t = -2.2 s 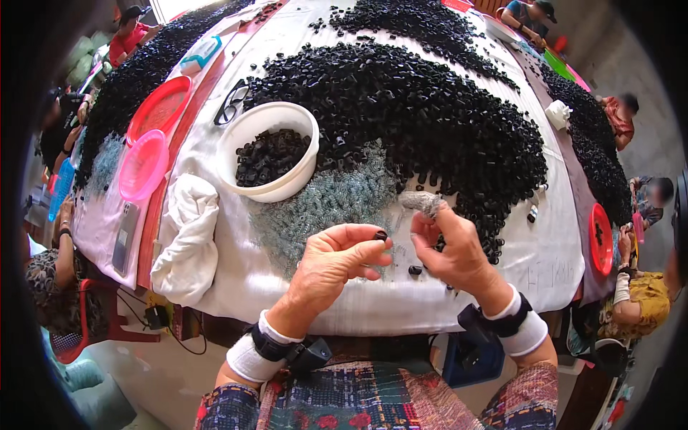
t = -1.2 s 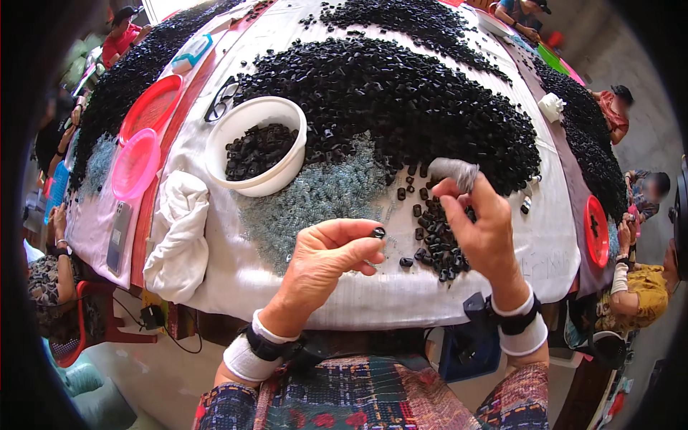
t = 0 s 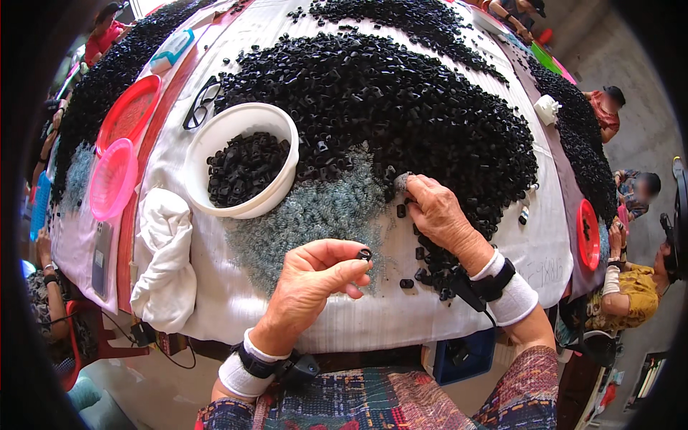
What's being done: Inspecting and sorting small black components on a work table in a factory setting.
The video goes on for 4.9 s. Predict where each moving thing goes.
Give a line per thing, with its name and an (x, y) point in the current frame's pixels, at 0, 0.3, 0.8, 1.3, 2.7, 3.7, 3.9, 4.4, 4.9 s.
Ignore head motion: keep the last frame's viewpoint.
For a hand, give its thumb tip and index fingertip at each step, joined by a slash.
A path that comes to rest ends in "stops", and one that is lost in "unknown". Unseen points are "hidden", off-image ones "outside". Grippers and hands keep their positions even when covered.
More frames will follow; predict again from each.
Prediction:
small black plastic housing: (364, 254) (374, 254) (380, 259) (388, 270) (376, 261) (386, 273) (386, 271) (393, 274) hidden
left hand: (358, 263)/(363, 250) (367, 262)/(370, 250) (374, 268)/(379, 253) (382, 282)/(383, 266) (377, 267)/(375, 259) (378, 273)/(383, 271) (380, 270)/(383, 271) (383, 273)/(390, 273) (383, 282)/(392, 284)
right hand: (414, 203)/(406, 186) (416, 212)/(402, 186) (396, 262)/(389, 238) (406, 260)/(414, 229) (386, 265)/(389, 252) (379, 284)/(387, 260) (384, 282)/(390, 262) (383, 284)/(392, 262) (379, 295)/(386, 268)

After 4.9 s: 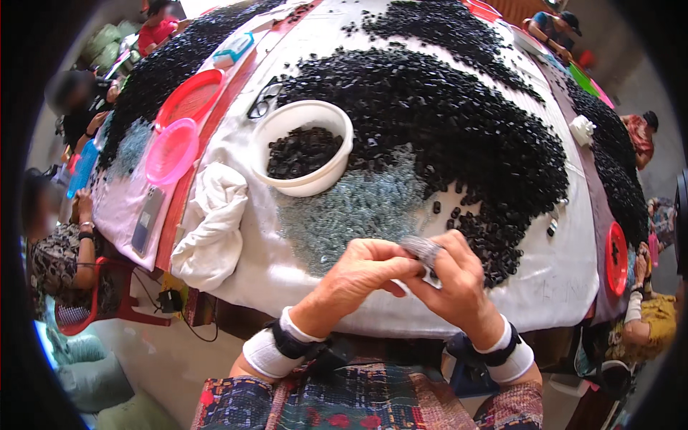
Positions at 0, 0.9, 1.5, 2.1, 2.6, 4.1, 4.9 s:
small black plastic housing: (436, 206) (434, 209) (389, 234) (369, 233) (371, 237) (368, 242) (384, 243)
left hand: (413, 258)/(420, 265) (314, 165)/(330, 163) (384, 224)/(389, 216) (358, 224)/(366, 220) (358, 231)/(364, 226) (358, 241)/(362, 234) (374, 246)/(376, 237)
right hand: (408, 274)/(416, 246) (437, 218)/(439, 196) (419, 233)/(421, 202) (446, 265)/(437, 242) (485, 234)/(481, 222) (457, 239)/(449, 231) (436, 235)/(428, 219)

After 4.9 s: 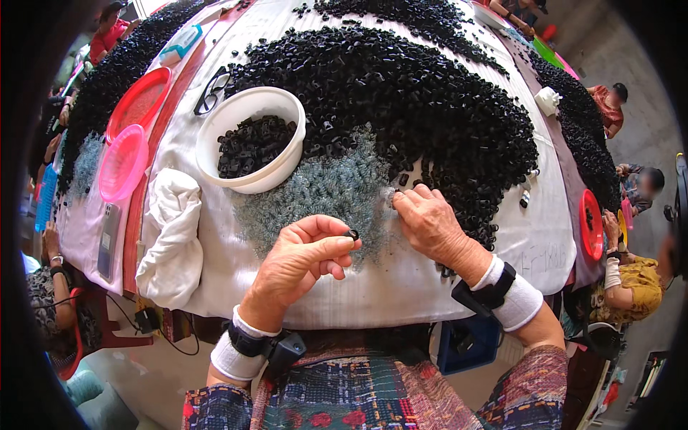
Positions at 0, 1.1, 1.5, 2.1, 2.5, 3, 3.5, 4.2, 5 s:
small black plastic housing: (353, 234) (381, 252) (382, 247) (374, 241) (353, 230) (346, 239) (344, 231) (350, 243) (354, 243)
left hand: (341, 239)/(343, 229) (381, 260)/(377, 245) (377, 259)/(378, 243) (373, 253)/(371, 237) (350, 240)/(350, 227) (341, 246)/(344, 235) (339, 240)/(342, 228) (347, 252)/(347, 242) (349, 252)/(349, 243)
right hand: (407, 218)/(396, 201) (398, 251)/(390, 236) (401, 245)/(397, 222) (402, 247)/(395, 226) (458, 199)/(456, 177) (442, 200)/(436, 193) (423, 177)/(419, 168) (433, 216)/(428, 203) (419, 213)/(415, 205)

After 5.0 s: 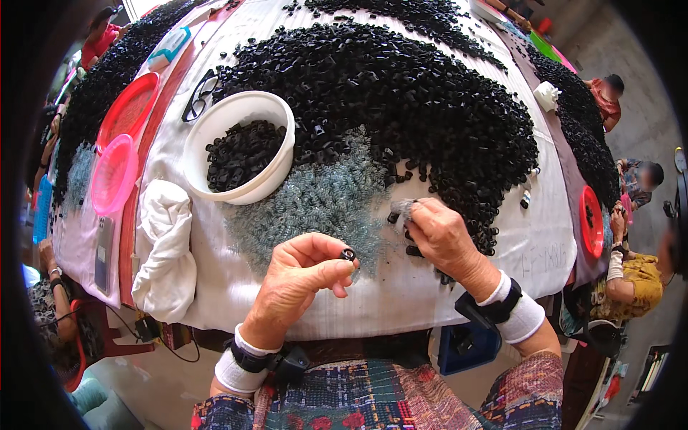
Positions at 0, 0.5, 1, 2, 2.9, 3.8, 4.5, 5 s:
small black plastic housing: (348, 255) (350, 253) (370, 256) (373, 253) (380, 252) (378, 254) (329, 226) hidden
small black plastic plunger: hidden (411, 219) (393, 245) (378, 249) hidden hidden hidden hidden
left hand: (343, 265)/(343, 254) (345, 263)/(346, 252) (371, 267)/(368, 253) (379, 260)/(375, 252) (369, 257)/(378, 253) (367, 263)/(378, 258) (314, 229)/(332, 230) (223, 162)/(251, 145)
right hand: (416, 218)/(411, 210) (411, 224)/(412, 215) (401, 245)/(406, 221) (388, 254)/(389, 236) (371, 270)/(377, 237) (371, 278)/(380, 242) (415, 247)/(420, 221) (413, 221)/(407, 208)

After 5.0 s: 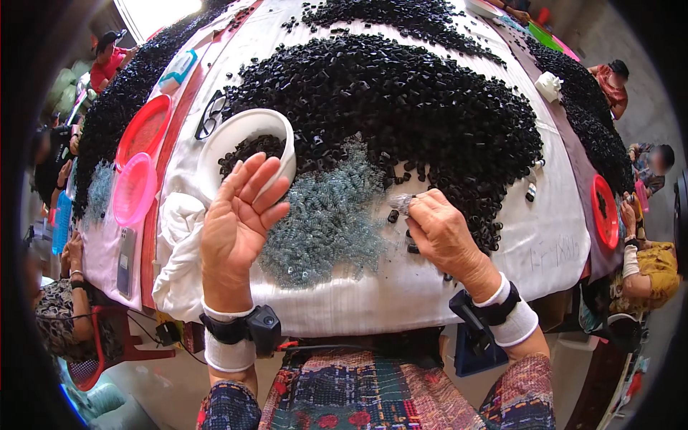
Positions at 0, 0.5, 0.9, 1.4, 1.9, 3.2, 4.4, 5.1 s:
small black plastic housing: (393, 216) (393, 216) (398, 216) (343, 228) (348, 233) (385, 254) (360, 247) (380, 254)
left hand: (233, 173)/(258, 157) (292, 214)/(310, 208) (344, 241)/(348, 230) (338, 229)/(343, 221) (339, 239)/(346, 226) (378, 263)/(385, 251) (351, 253)/(358, 241) (379, 264)/(380, 252)
right hand: (414, 220)/(407, 208) (408, 223)/(405, 209) (407, 223)/(401, 201) (416, 219)/(411, 202) (403, 232)/(394, 216) (398, 259)/(389, 241) (429, 197)/(426, 192) (387, 248)/(386, 220)

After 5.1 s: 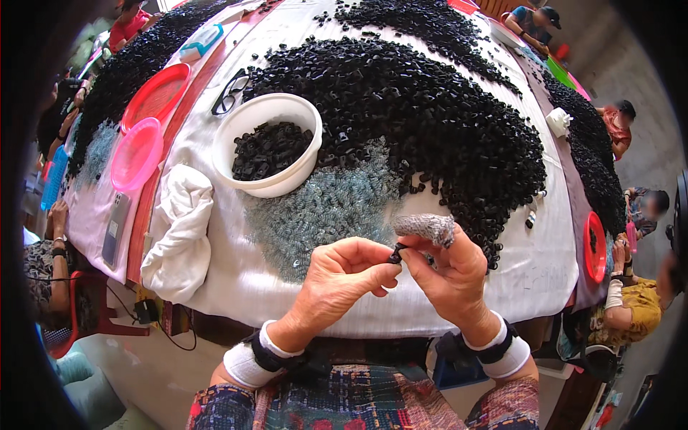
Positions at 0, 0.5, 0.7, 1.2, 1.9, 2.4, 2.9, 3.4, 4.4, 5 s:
small black plastic plunger: (400, 247) (396, 259) (396, 258) (391, 257) (391, 259) (389, 258) hidden hidden hidden hidden
left hand: (393, 268)/(393, 256) (393, 273)/(392, 263) (392, 272)/(390, 262) (387, 271)/(386, 261) (387, 271)/(386, 262) (387, 269)/(384, 261) (380, 258)/(385, 257) (395, 265)/(399, 267) (403, 266)/(407, 269) (406, 268)/(406, 272)
right hand: (402, 253)/(407, 225) (404, 260)/(408, 244) (402, 260)/(404, 243) (397, 260)/(401, 243) (396, 260)/(399, 245) (397, 260)/(398, 247) (379, 282)/(388, 242) (389, 279)/(398, 249) (399, 269)/(408, 258) (398, 277)/(405, 257)

